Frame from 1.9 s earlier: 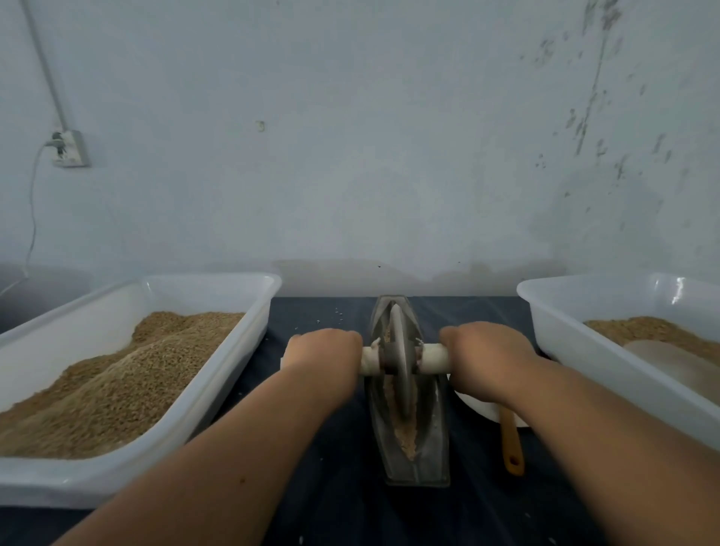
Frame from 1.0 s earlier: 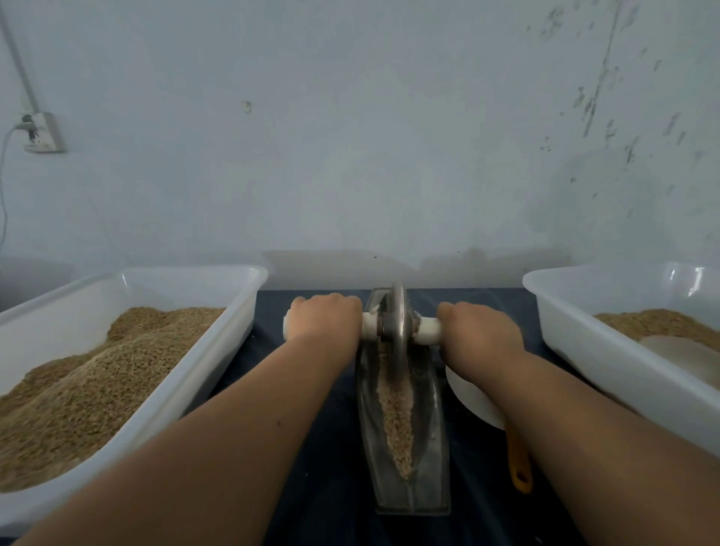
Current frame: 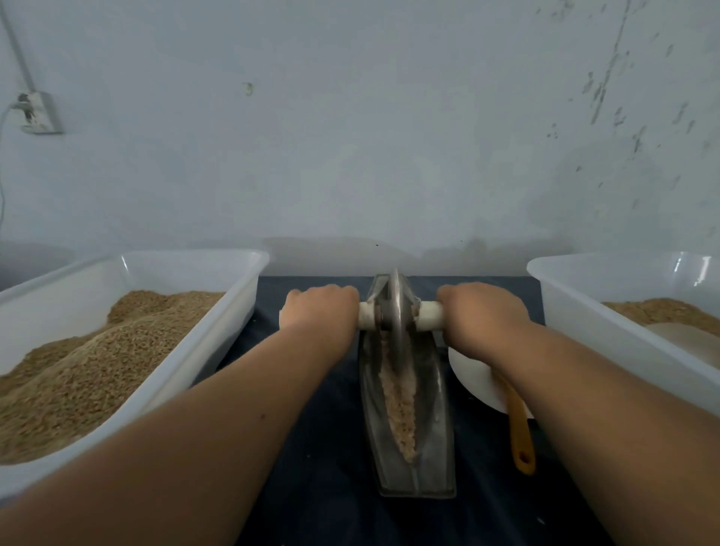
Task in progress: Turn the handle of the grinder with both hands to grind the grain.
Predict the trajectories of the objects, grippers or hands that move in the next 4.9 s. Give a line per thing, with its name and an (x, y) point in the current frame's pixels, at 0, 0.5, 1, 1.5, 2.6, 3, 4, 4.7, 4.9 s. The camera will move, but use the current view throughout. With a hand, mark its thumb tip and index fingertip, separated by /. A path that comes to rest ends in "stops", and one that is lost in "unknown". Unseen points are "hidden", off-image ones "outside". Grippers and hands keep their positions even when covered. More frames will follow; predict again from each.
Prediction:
metal grinding wheel with white-wrapped handles: (397, 314) (394, 309) (398, 361) (395, 315) (399, 349) (392, 308) (399, 329) (393, 325) (402, 351)
left hand: (333, 319)/(345, 312) (334, 317)/(344, 306) (318, 380)/(325, 365) (332, 321)/(343, 311) (327, 359)/(336, 346) (334, 317)/(341, 308) (328, 337)/(340, 322) (326, 330)/(338, 320) (323, 353)/(335, 341)
right hand: (451, 324)/(448, 312) (452, 314)/(448, 301) (478, 369)/(471, 355) (457, 323)/(449, 312) (477, 359)/(464, 349) (455, 311)/(448, 298) (463, 337)/(455, 329) (469, 335)/(459, 321) (484, 365)/(472, 354)

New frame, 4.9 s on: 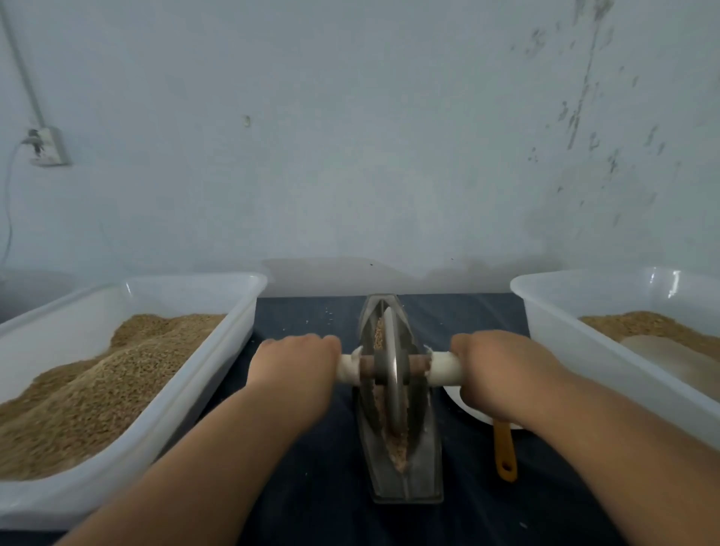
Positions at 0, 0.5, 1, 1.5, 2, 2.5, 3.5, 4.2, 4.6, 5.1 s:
metal grinding wheel with white-wrapped handles: (393, 367) (385, 341) (386, 348) (392, 366) (379, 336) (395, 380) (397, 379) (386, 330) (396, 373) (392, 343)
left hand: (318, 371)/(329, 359) (325, 345)/(334, 336) (323, 366)/(328, 347) (316, 377)/(325, 362) (325, 354)/(330, 325) (322, 400)/(319, 385) (328, 392)/(325, 380) (331, 336)/(321, 287) (327, 378)/(326, 366) (329, 343)/(332, 313)
right hand: (470, 379)/(458, 368) (456, 353)/(443, 338) (451, 366)/(444, 347) (465, 380)/(455, 371) (432, 352)/(432, 317) (473, 409)/(458, 393) (467, 416)/(470, 404) (439, 338)/(440, 300) (462, 401)/(462, 392) (440, 357)/(429, 335)

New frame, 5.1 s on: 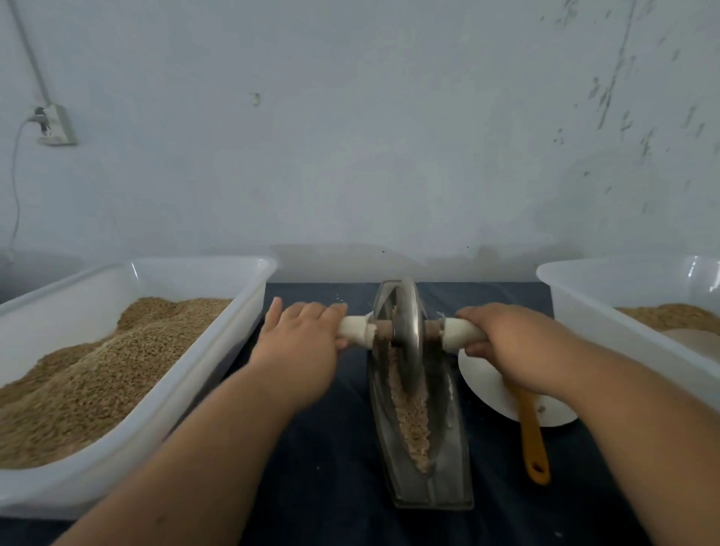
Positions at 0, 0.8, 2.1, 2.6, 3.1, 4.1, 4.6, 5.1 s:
metal grinding wheel with white-wrapped handles: (409, 332) (415, 373) (416, 370) (402, 319) (420, 374) (420, 360) (411, 337) (411, 338)
left hand: (342, 330)/(345, 299) (341, 375)/(329, 380) (340, 369)/(336, 376) (344, 321)/(347, 300) (345, 368)/(339, 369) (355, 346)/(356, 334) (352, 332)/(354, 314) (353, 333)/(353, 313)
right hand: (461, 347)/(449, 324) (500, 393)/(486, 384) (501, 392)/(494, 390) (464, 325)/(452, 282) (509, 397)/(510, 395) (498, 393)/(494, 384) (474, 357)/(460, 343) (474, 362)/(466, 348)

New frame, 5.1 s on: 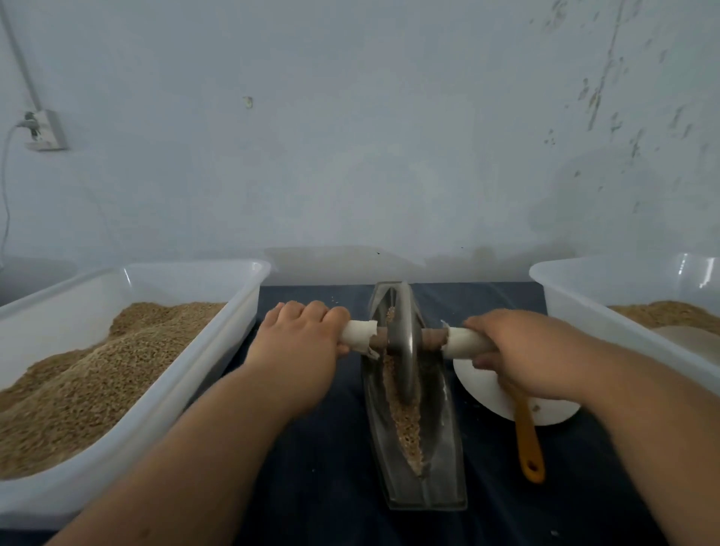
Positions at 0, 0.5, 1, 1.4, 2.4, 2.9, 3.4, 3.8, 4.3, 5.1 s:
metal grinding wheel with white-wrapped handles: (405, 339) (408, 357) (399, 327) (407, 372) (409, 374) (397, 322) (412, 376) (405, 344) (408, 347) (396, 322)
left hand: (348, 335)/(347, 315) (345, 355)/(342, 356) (347, 334)/(339, 311) (343, 386)/(336, 379) (347, 377)/(334, 380) (351, 333)/(347, 305) (344, 378)/(343, 371) (351, 344)/(351, 324) (352, 348)/(354, 322) (352, 334)/(347, 297)
right hand: (468, 362)/(460, 348) (479, 374)/(472, 370) (456, 338)/(453, 312) (488, 397)/(503, 386) (492, 393)/(507, 393) (453, 331)/(456, 290) (500, 401)/(516, 399) (468, 364)/(474, 359) (468, 372)/(474, 364) (454, 333)/(456, 303)

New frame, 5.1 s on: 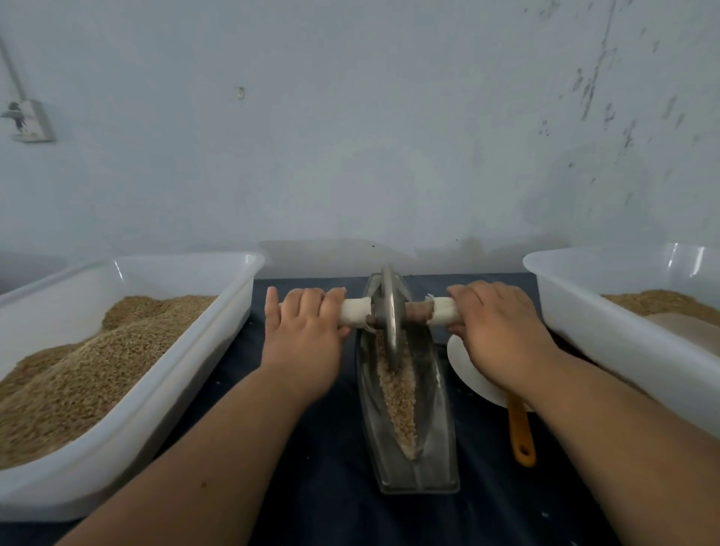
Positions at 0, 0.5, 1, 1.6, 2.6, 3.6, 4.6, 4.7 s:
metal grinding wheel with white-wrapped handles: (390, 312) (408, 368) (395, 312) (408, 363) (406, 360) (406, 352) (402, 340) (407, 355)
left hand: (346, 325)/(341, 288) (337, 368)/(330, 372) (345, 316)/(345, 293) (344, 356)/(337, 358) (348, 355)/(339, 354) (352, 348)/(343, 340) (353, 339)/(344, 328) (354, 351)/(341, 349)
right hand: (448, 323)/(450, 293) (495, 380)/(508, 389) (450, 324)/(453, 284) (477, 393)/(510, 392) (479, 389)/(500, 384) (469, 382)/(488, 377) (458, 367)/(472, 358) (474, 383)/(494, 379)

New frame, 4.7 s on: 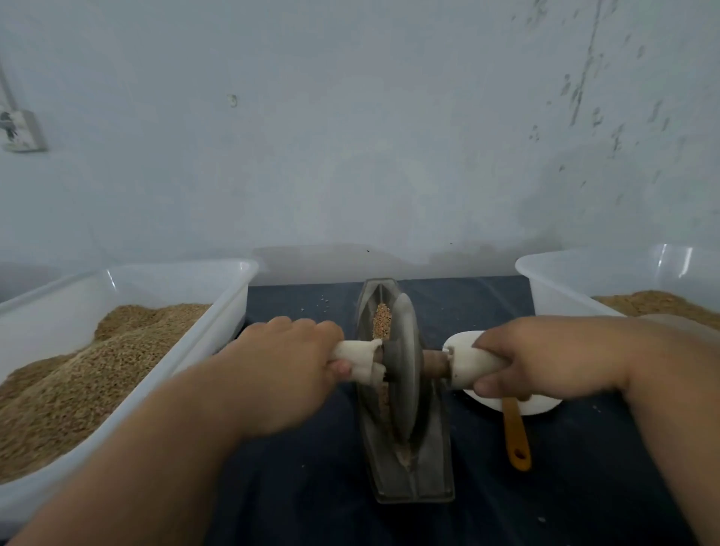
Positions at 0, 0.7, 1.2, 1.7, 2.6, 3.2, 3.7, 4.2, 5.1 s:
metal grinding wheel with white-wrapped handles: (402, 361) (391, 322) (405, 374) (391, 321) (398, 342) (402, 348) (397, 341) (394, 333) (383, 322)
left hand: (348, 358)/(335, 357) (347, 329)/(340, 309) (347, 370)/(330, 372) (349, 329)/(343, 310) (349, 339)/(343, 335) (355, 344)/(352, 325) (350, 336)/(344, 336) (352, 337)/(345, 310) (343, 341)/(337, 310)
right hand: (469, 388)/(489, 383) (437, 338)/(444, 317) (483, 395)/(506, 400) (440, 336)/(451, 316) (458, 368)/(470, 361) (465, 379)/(480, 372) (453, 361)/(465, 353) (446, 355)/(467, 343) (447, 327)/(453, 298)

